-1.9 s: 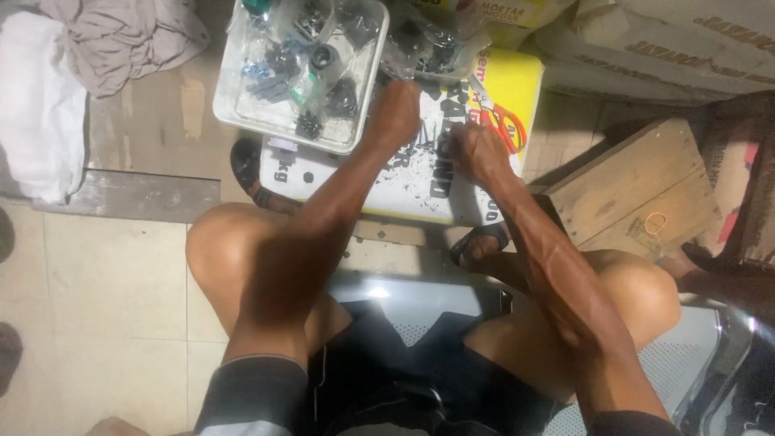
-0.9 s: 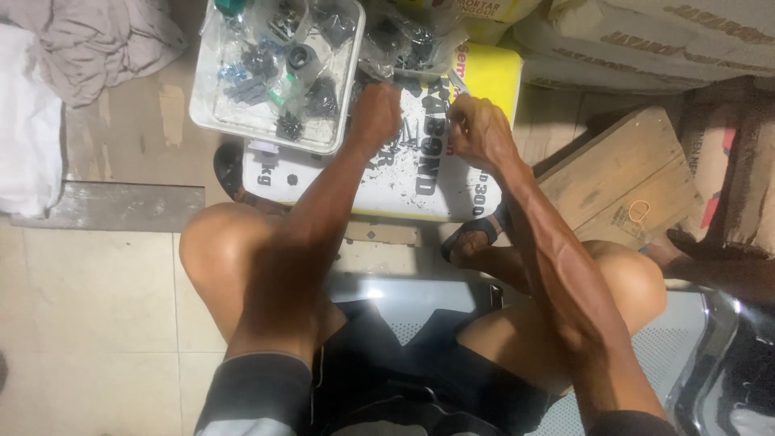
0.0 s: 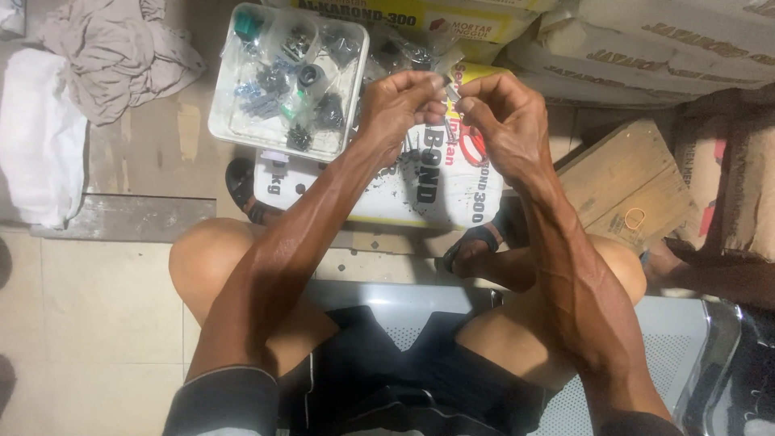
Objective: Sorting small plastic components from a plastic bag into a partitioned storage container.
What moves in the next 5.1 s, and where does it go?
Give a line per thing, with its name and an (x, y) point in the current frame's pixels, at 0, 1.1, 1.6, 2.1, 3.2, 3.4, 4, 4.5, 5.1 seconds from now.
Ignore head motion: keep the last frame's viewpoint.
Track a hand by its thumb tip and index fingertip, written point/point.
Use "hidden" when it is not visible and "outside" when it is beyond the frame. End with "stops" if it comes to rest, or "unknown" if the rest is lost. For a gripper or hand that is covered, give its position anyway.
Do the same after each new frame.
small dark plastic clip: (446, 92) (428, 123) hidden hidden hidden hidden hidden hidden hidden
thin metal nail: hidden hidden hidden hidden (474, 98) (476, 86) (455, 93) (447, 97) hidden
left hand: (440, 82)/(438, 82) (420, 122)/(429, 124) (390, 124)/(392, 123) (385, 114)/(386, 105) (430, 91)/(428, 88) (440, 76)/(443, 85) (440, 85)/(438, 79) (440, 97)/(445, 101) (406, 110)/(408, 110)
right hand: (464, 100)/(464, 99) (436, 127)/(438, 120) (469, 148)/(468, 135) (457, 148)/(450, 152) (482, 101)/(483, 91) (486, 88)/(488, 93) (464, 96)/(461, 96) (452, 98)/(455, 100) (439, 157)/(436, 142)

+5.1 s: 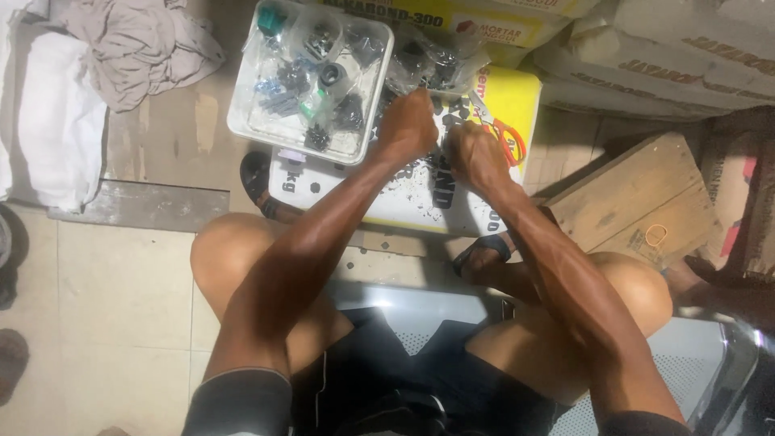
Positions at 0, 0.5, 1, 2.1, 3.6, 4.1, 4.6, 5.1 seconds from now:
thin metal nail: hidden hidden hidden (516, 75) (477, 96) (482, 88) (477, 111) hidden
left hand: (426, 114)/(428, 113) (424, 126)/(426, 128) (433, 109)/(430, 117) (482, 112)/(486, 94) (465, 92)/(468, 95) (467, 82)/(472, 83) (467, 106)/(471, 111) (451, 99)/(456, 96)
right hand: (457, 162)/(454, 146) (484, 146)/(486, 152) (468, 155)/(476, 143) (504, 94)/(495, 119) (472, 106)/(477, 131) (487, 100)/(482, 79) (482, 110)/(482, 113) (471, 155)/(464, 159)

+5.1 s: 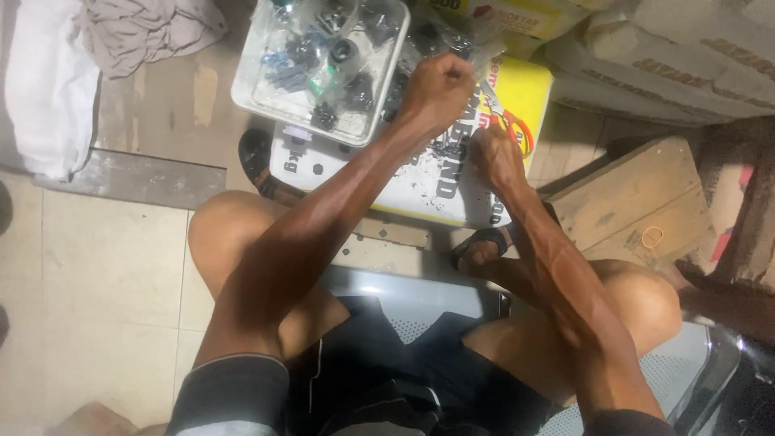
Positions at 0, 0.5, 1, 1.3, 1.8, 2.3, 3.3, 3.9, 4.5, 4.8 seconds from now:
thin metal nail: hidden hidden (516, 102) (512, 110) (504, 111) hidden hidden hidden hidden hidden
left hand: (470, 83)/(476, 80) (469, 89)/(468, 94) (494, 100)/(491, 113) (483, 103)/(485, 118) (493, 99)/(485, 113) (438, 127)/(439, 133) (486, 117)/(490, 114) (472, 100)/(470, 111) (486, 110)/(477, 107) (474, 110)/(474, 114)
right hand: (480, 145)/(474, 148) (465, 143)/(459, 145) (527, 106)/(530, 96) (529, 112)/(527, 102) (512, 110)/(513, 111) (490, 144)/(486, 138) (508, 118)/(514, 116) (511, 106)/(510, 105) (492, 110)/(494, 115) (490, 135)/(484, 133)

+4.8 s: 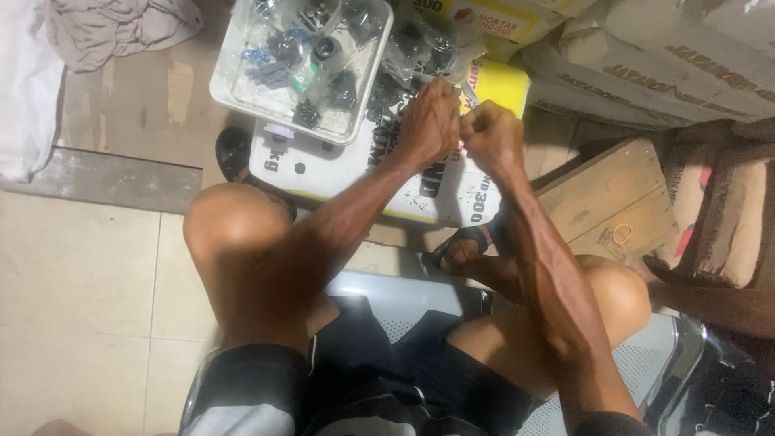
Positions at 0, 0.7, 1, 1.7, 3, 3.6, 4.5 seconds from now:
left hand: (455, 106)/(455, 110) (426, 90)/(428, 98) (427, 88)/(436, 97) (472, 103)/(483, 97) (472, 85)/(466, 96) (427, 96)/(433, 94) (428, 100)/(434, 113)
right hand: (471, 130)/(466, 128) (473, 132)/(472, 139) (442, 148)/(439, 148) (492, 120)/(485, 112) (473, 86)/(483, 98) (468, 137)/(460, 140) (435, 145)/(436, 151)

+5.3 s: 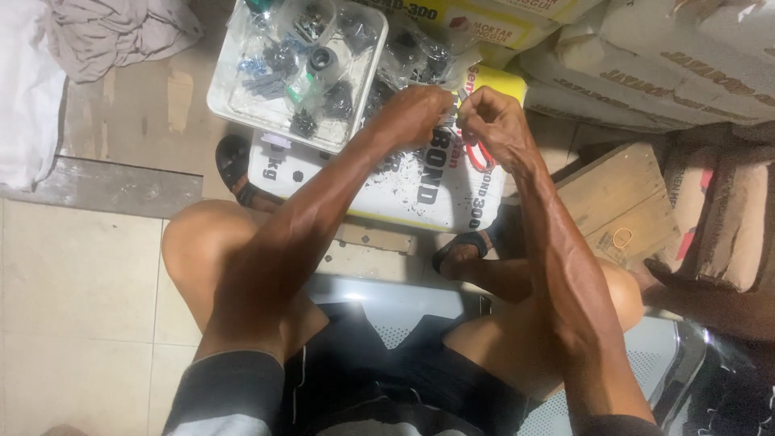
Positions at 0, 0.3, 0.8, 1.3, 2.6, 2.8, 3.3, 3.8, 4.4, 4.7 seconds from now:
small dark plastic clip: hidden hidden hidden hidden hidden (438, 133) (446, 114) (445, 115) (455, 116) hidden
left hand: (432, 118)/(441, 117) (445, 116)/(443, 119) (443, 113)/(445, 122) (419, 83)/(424, 82) (421, 142)/(419, 154) (429, 133)/(434, 140) (437, 119)/(442, 122) (445, 117)/(438, 128) (451, 113)/(447, 119) (418, 94)/(423, 100)
right hand: (464, 115)/(459, 114) (448, 122)/(447, 117) (465, 134)/(458, 128) (456, 140)/(465, 141) (475, 145)/(461, 141) (441, 156)/(439, 142) (457, 112)/(455, 101) (453, 119)/(451, 118) (465, 122)/(461, 129) (480, 142)/(473, 147)

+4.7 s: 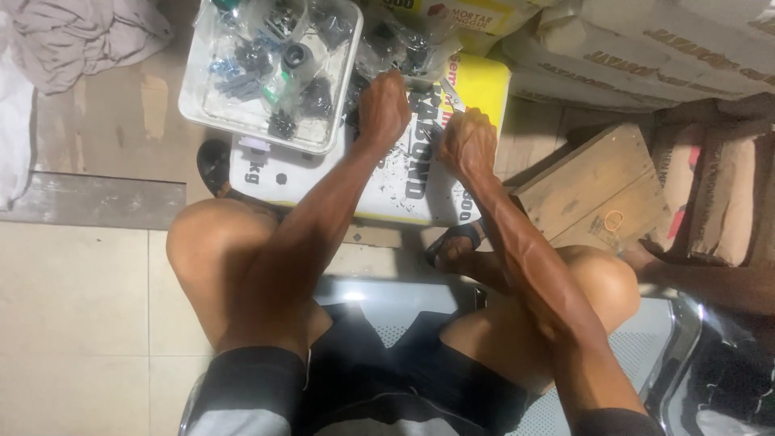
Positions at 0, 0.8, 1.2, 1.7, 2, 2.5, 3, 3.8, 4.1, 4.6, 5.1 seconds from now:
thin metal nail: hidden hidden hidden hidden hidden (454, 119) (446, 96) (458, 98) (461, 97) (456, 85) hidden
left hand: (397, 83)/(403, 89) (396, 143)/(396, 143) (416, 136)/(416, 141) (385, 145)/(389, 148) (378, 141)/(383, 150) (414, 130)/(412, 135) (416, 109)/(439, 94) (445, 104)/(435, 114) (433, 86)/(432, 102) (452, 74)/(440, 85) (399, 65)/(398, 74)
right hand: (463, 129)/(457, 135) (438, 165)/(438, 144) (427, 123)/(421, 124) (436, 152)/(439, 139) (446, 143)/(443, 135) (443, 127)/(441, 117) (459, 104)/(461, 101) (470, 105)/(463, 103) (470, 99)/(472, 98) (463, 83)/(469, 92) (464, 125)/(456, 133)

